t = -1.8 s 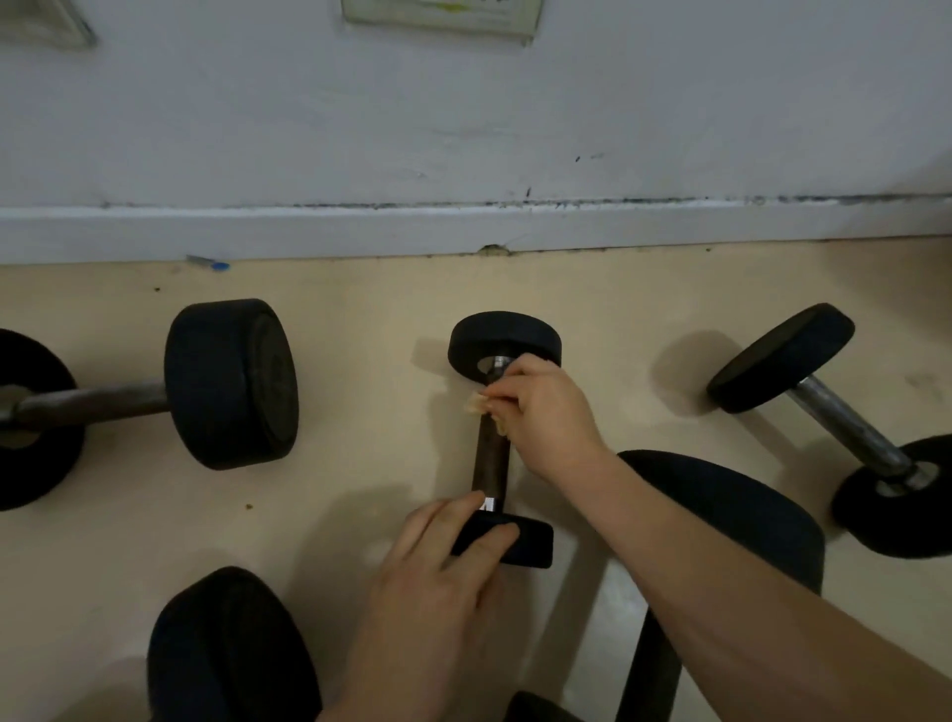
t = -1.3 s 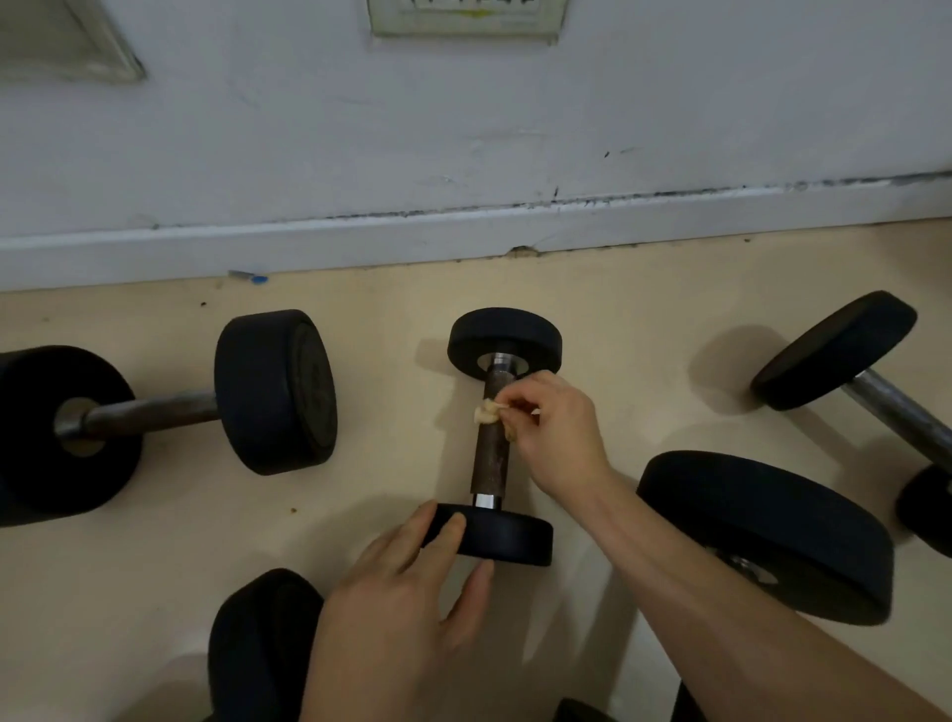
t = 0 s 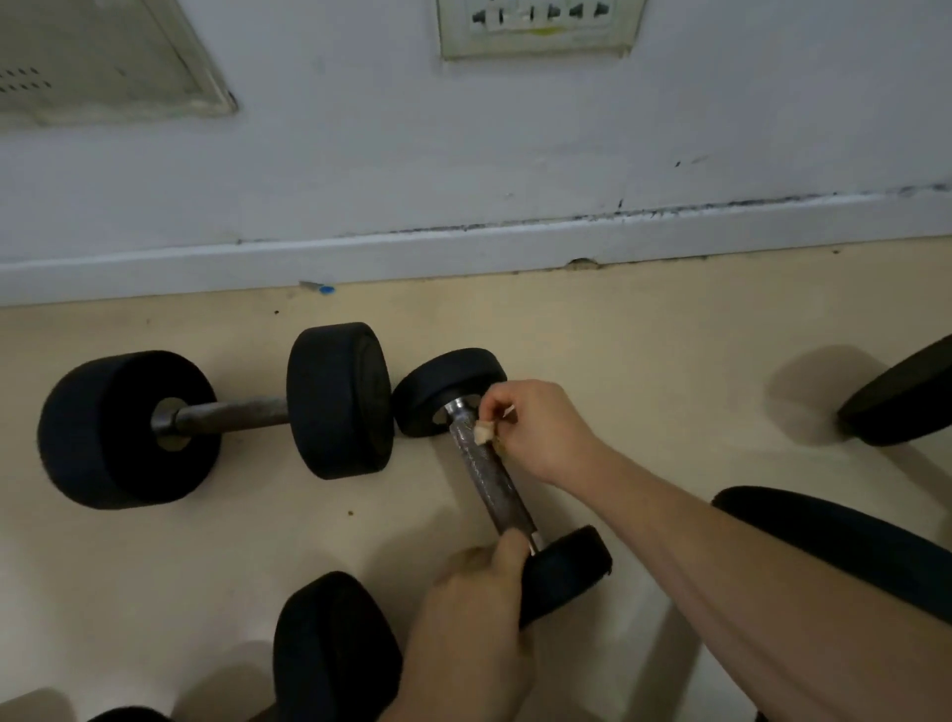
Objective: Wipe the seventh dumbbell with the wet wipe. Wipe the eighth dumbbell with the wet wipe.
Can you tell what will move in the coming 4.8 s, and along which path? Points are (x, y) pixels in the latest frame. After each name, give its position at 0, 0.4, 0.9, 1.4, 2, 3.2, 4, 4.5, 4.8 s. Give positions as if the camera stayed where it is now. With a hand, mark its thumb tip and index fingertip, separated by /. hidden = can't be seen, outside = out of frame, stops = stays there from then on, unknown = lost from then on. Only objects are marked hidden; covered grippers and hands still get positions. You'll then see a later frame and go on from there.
stained wet wipe: (485, 433) (451, 446) (482, 487) (475, 525) (510, 507) outside outside outside outside
small black dumbbell with rusty handle: (494, 476) (480, 498) (480, 490) (470, 483) outside stops
small black dumbbell with silver handle: (907, 395) (907, 395) (907, 395) (907, 395) (907, 395) outside outside outside outside
left hand: (536, 596)/(545, 539) (508, 616)/(519, 551) (508, 624)/(515, 567) (502, 625)/(515, 562) (515, 569)/(516, 535) outside outside outside outside
right hand: (501, 425)/(480, 431) (450, 434)/(452, 433) (496, 466)/(472, 475) (491, 531)/(488, 536) (510, 504)/(506, 504) outside outside outside outside

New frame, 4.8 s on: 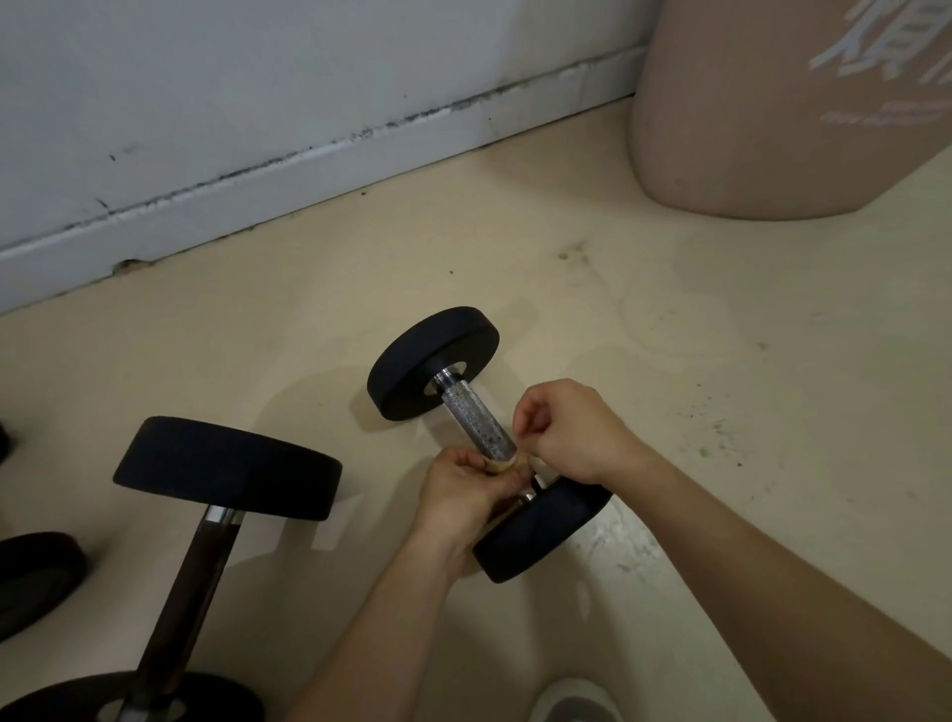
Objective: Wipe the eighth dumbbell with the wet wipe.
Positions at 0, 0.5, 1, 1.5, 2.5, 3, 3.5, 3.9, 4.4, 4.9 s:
stained wet wipe: (509, 466) (504, 441) (484, 383) (494, 452) (496, 466) (412, 427) (457, 489) (466, 484) (480, 447) (530, 512)
small black dumbbell with silver handle: (485, 432) (490, 433) (480, 446) (487, 429) (482, 441) (440, 480) (430, 482) (466, 452) (488, 434) (523, 535)
left hand: (530, 472)/(488, 463) (503, 429)/(486, 453) (448, 379)/(438, 337) (454, 337)/(441, 295) (394, 389)/(380, 354) (372, 392)/(337, 376) (363, 393)/(353, 358) (412, 376)/(406, 327) (425, 395)/(413, 356) (454, 615)/(486, 569)
right hand: (528, 439)/(515, 439) (503, 451)/(507, 435) (484, 388)/(486, 377) (496, 452)/(484, 452) (489, 470)/(488, 463) (416, 432)/(413, 428) (458, 494)/(455, 489) (471, 476)/(466, 467) (489, 435)/(483, 429) (541, 514)/(539, 505)

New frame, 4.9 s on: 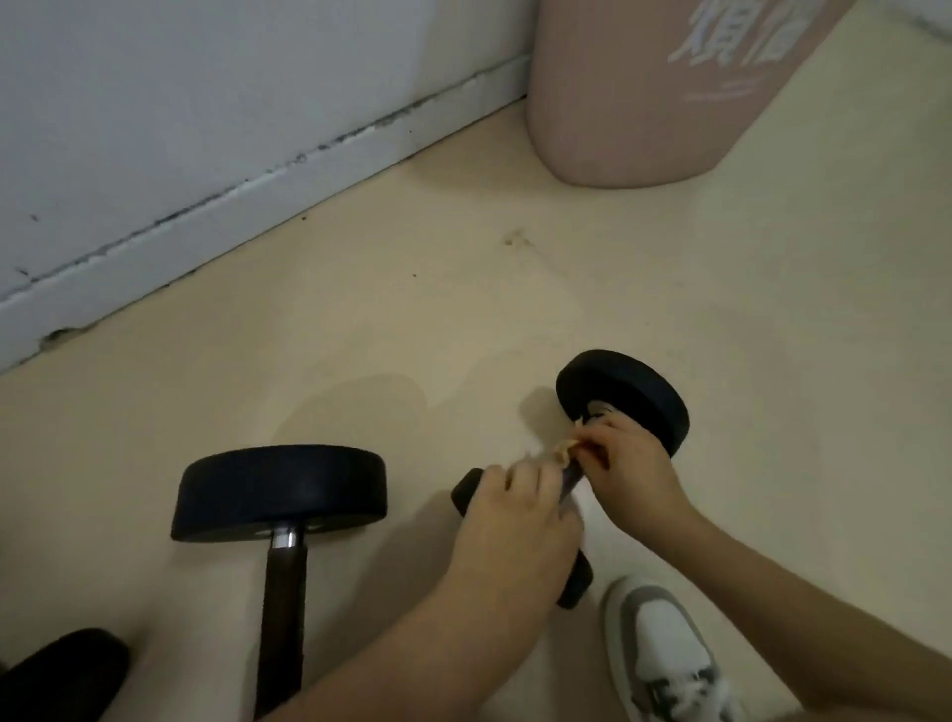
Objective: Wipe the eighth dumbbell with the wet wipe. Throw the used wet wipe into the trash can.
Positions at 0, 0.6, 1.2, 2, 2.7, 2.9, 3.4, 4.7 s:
stained wet wipe: (565, 450) (555, 579) (486, 553) hidden hidden hidden hidden outside
small black dumbbell with silver handle: (573, 464) (537, 547) (473, 588) (466, 629) stops
left hand: (543, 543)/(554, 499) outside/(575, 646) outside unknown
right hand: (576, 447)/(570, 443) (567, 572)/(559, 570) (493, 566)/(489, 559) unknown

